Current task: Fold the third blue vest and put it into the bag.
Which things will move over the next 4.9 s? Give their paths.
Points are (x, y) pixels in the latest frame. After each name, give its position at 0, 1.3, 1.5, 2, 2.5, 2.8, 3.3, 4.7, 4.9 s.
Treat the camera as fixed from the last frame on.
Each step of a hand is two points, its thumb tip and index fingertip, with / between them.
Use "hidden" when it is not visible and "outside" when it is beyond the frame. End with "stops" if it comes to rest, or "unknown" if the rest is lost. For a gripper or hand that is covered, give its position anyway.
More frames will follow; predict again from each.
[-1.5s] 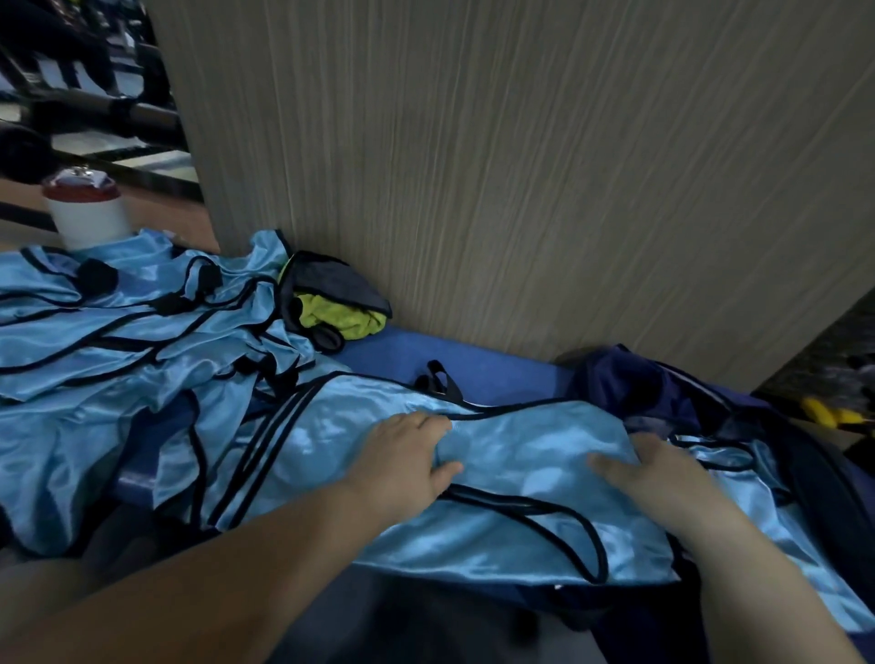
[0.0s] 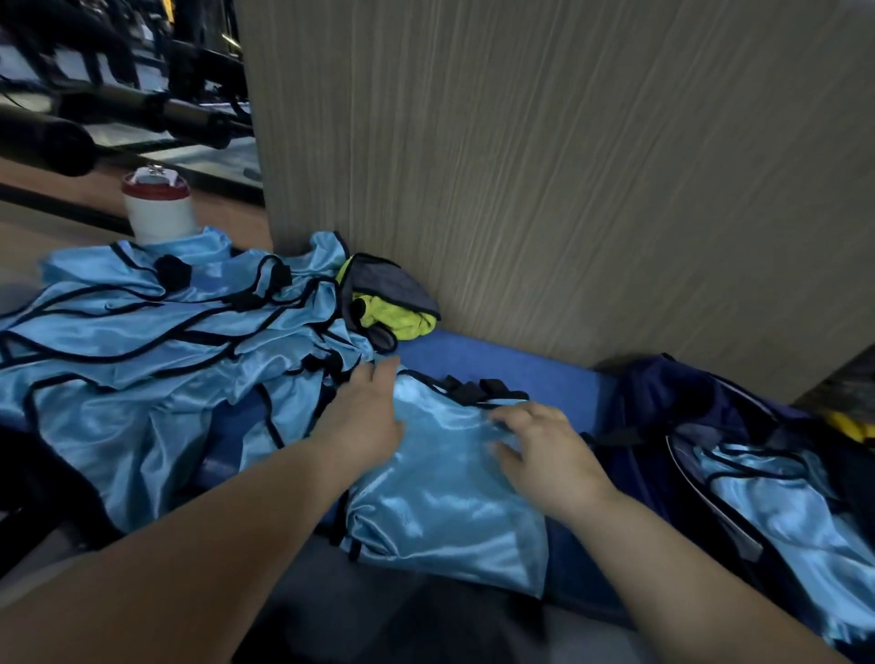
light blue vest with black trim: (448, 486) (479, 487) (502, 476) (560, 347) (501, 459) (501, 466) (482, 457) (692, 444) (770, 449)
left hand: (400, 414)/(395, 351) (452, 454)/(450, 378) (460, 448)/(454, 384) (455, 323)/(464, 307) (413, 505)/(427, 477) (446, 426)/(439, 423) (447, 420)/(430, 373) (616, 393)/(626, 394) (686, 416)/(664, 388)
right hand: (490, 437)/(486, 405) (529, 441)/(503, 390) (542, 425)/(521, 368) (606, 378)/(592, 329) (540, 537)/(530, 494) (544, 457)/(539, 449) (546, 459)/(503, 397) (683, 411)/(696, 388) (775, 425)/(834, 365)

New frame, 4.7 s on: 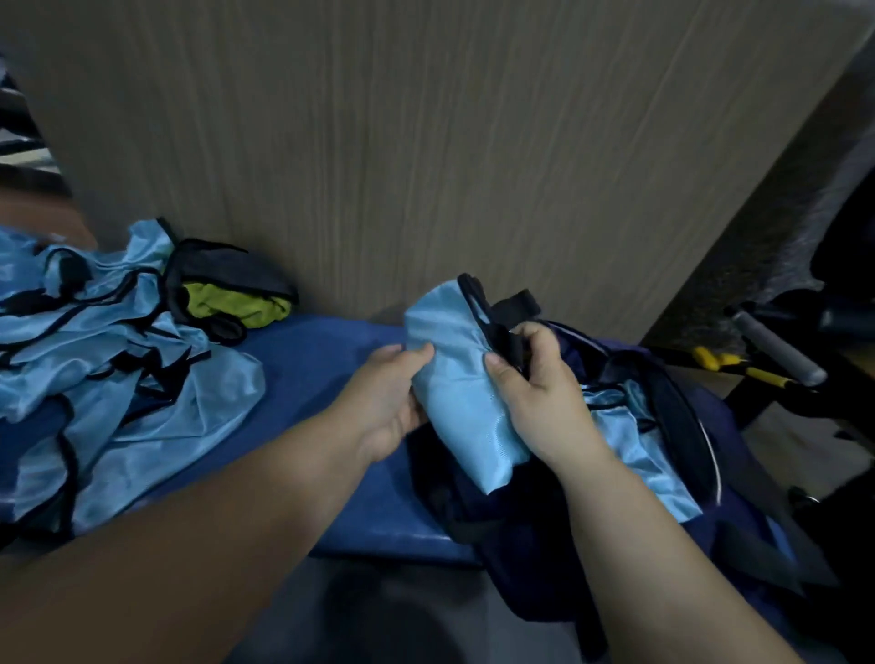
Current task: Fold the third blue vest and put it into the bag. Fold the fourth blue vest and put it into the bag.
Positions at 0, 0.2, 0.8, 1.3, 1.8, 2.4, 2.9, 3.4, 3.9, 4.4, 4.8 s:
light blue vest with black trim: (468, 383) (544, 378) (578, 421) (596, 445) (595, 452) (583, 446) (610, 450) stops
light blue vest with black trim: hidden hidden hidden hidden hidden hidden hidden (70, 331) (70, 331) (52, 318) (73, 289)
left hand: (436, 348)/(449, 348) (507, 362)/(492, 338) (524, 391)/(504, 364) (514, 355)/(509, 376) (535, 368)/(518, 360) (540, 386)/(525, 353) (305, 388)/(296, 346) (84, 402)/(61, 348) (0, 359)/outside outside outside
right hand: (487, 356)/(502, 332) (569, 357)/(615, 294) (583, 437)/(542, 398) (556, 444)/(579, 391) (583, 408)/(575, 381) (560, 429)/(569, 390) (313, 434)/(312, 380) (164, 429)/(178, 391) (41, 317)/(43, 266) (66, 286)/(78, 262) (199, 251)/(192, 236)

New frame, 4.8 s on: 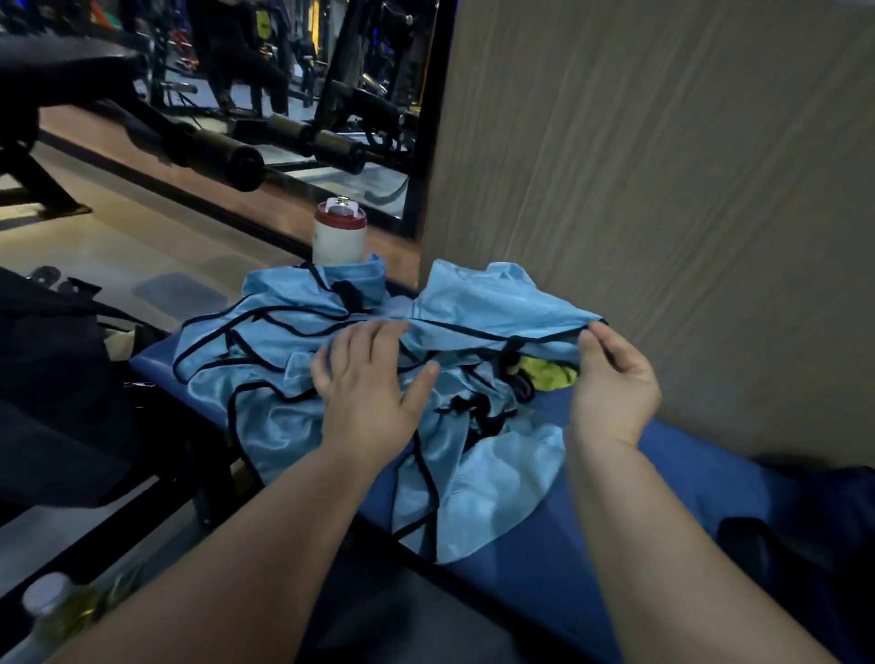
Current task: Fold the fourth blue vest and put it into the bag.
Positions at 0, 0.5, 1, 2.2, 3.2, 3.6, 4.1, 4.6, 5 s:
light blue vest with black trim: (458, 335) (542, 435) (583, 503) (635, 505) (602, 536) (611, 556) (785, 557) (834, 630) (817, 625)
left hand: (430, 358)/(403, 327) (557, 445)/(535, 380) (583, 487)/(568, 434) (604, 502)/(603, 474) (541, 449)/(503, 398) (617, 497)/(603, 445) (580, 472)/(558, 440) (614, 533)/(598, 498) (618, 539)/(602, 510)
right hand: (585, 332)/(593, 322) (769, 455)/(791, 453) (686, 568)/(685, 532) (841, 619)/(847, 564) (641, 564)/(673, 482) (603, 555)/(630, 477) outside (746, 543)/(726, 496) (732, 558)/(755, 498)

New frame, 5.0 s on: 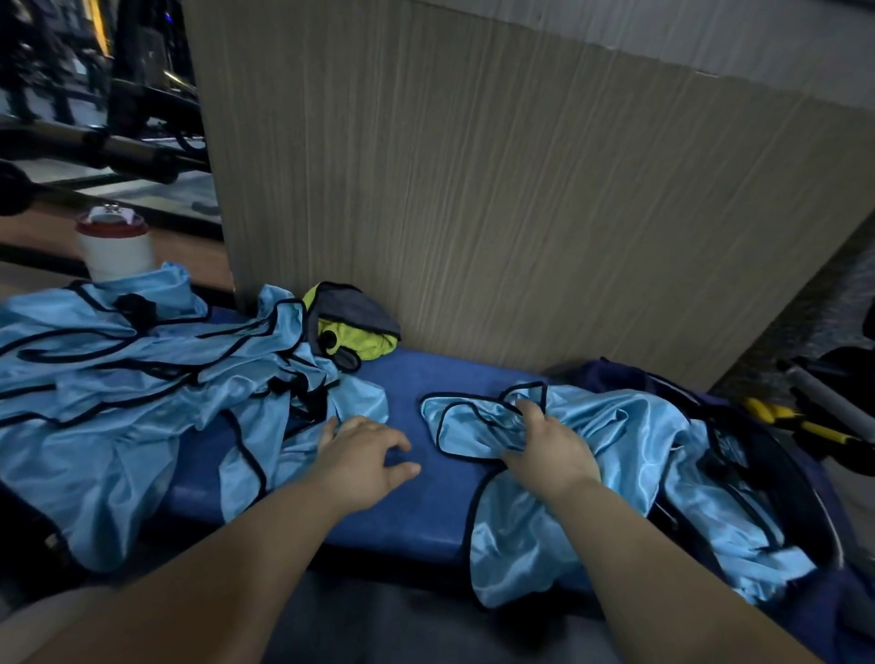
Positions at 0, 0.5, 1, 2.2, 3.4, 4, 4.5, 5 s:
light blue vest with black trim: (567, 472) (562, 468) (551, 479) (530, 501) (469, 467) (433, 492) (430, 516) (404, 490)
left hand: (420, 457)/(412, 441) (427, 448)/(418, 428) (422, 430)/(421, 425) (450, 411)/(441, 388) (411, 395)/(405, 387) (381, 374)/(376, 339) (443, 400)/(432, 388) (324, 320)/(318, 334)
right hand: (505, 444)/(518, 397) (472, 408)/(483, 371) (431, 402)/(437, 425) (429, 344)/(444, 334) (631, 279)/(640, 308) (488, 341)/(498, 341) (448, 355)/(433, 362) (434, 458)/(441, 451)

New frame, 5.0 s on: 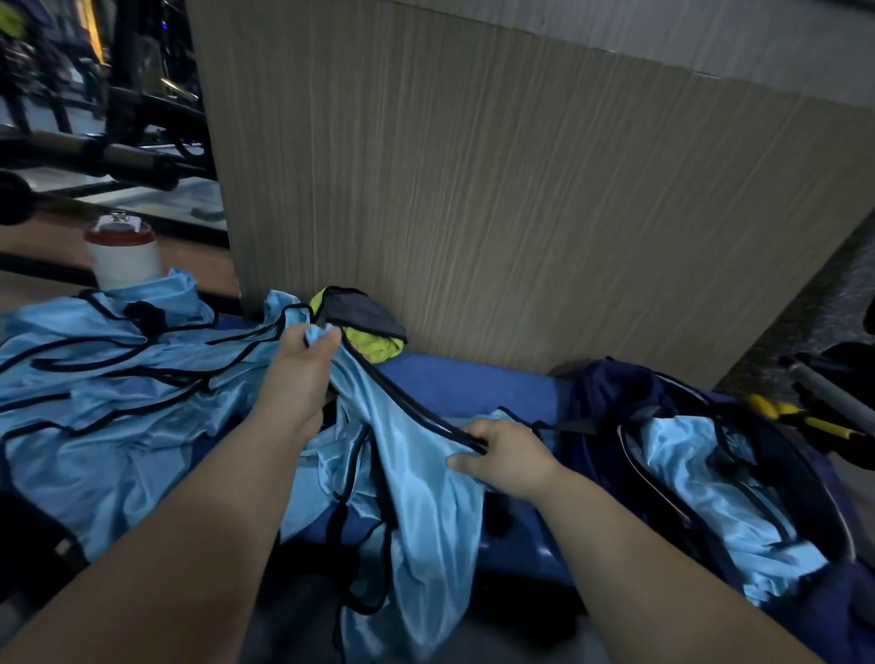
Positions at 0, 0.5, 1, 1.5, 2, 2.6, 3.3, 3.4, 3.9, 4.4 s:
light blue vest with black trim: (417, 493) (422, 474) (408, 479) (401, 488) (397, 501) (390, 503) (419, 509) (413, 515) (406, 515) (402, 525)
left hand: (334, 325)/(329, 338) (369, 317)/(338, 303) (408, 374)/(400, 365) (445, 385)/(428, 332) (431, 386)/(434, 388) (385, 348)/(394, 339) (391, 375)/(384, 357) (409, 395)/(416, 348) (424, 373)/(441, 361) (419, 398)/(452, 370)
right hand: (446, 460)/(453, 453) (465, 377)/(474, 389) (452, 436)/(468, 419) (458, 392)/(454, 377) (466, 399)/(453, 382) (431, 408)/(439, 403) (503, 361)/(488, 384) (492, 367)/(484, 378) (466, 376)/(466, 352) (463, 385)/(473, 375)

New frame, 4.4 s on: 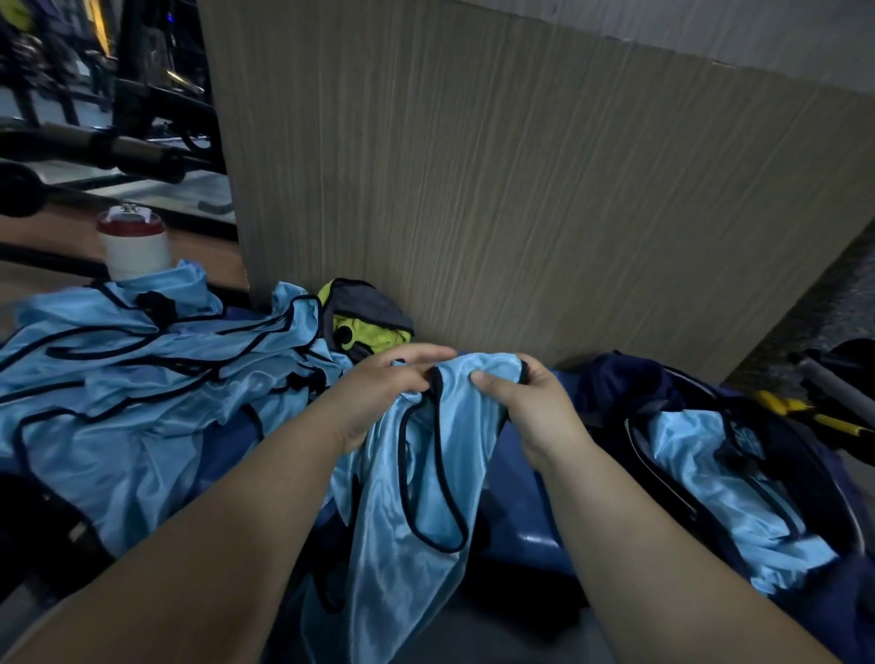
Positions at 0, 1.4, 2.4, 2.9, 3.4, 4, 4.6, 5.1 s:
light blue vest with black trim: (410, 513) (732, 567) (532, 511) (526, 520) (488, 499) (494, 485) (487, 461) (470, 412)
left hand: (428, 388)/(460, 361) outside (322, 181)/(351, 188) (367, 205)/(372, 192) (556, 231)/(542, 219) (493, 404)/(481, 383) (376, 402)/(379, 382) (333, 278)/(332, 261)
right hand: (471, 376)/(481, 366) outside (764, 284)/(743, 269) (764, 264)/(769, 260) (625, 271)/(624, 257) (575, 254)/(574, 275) (721, 249)/(722, 260) (738, 367)/(736, 387)

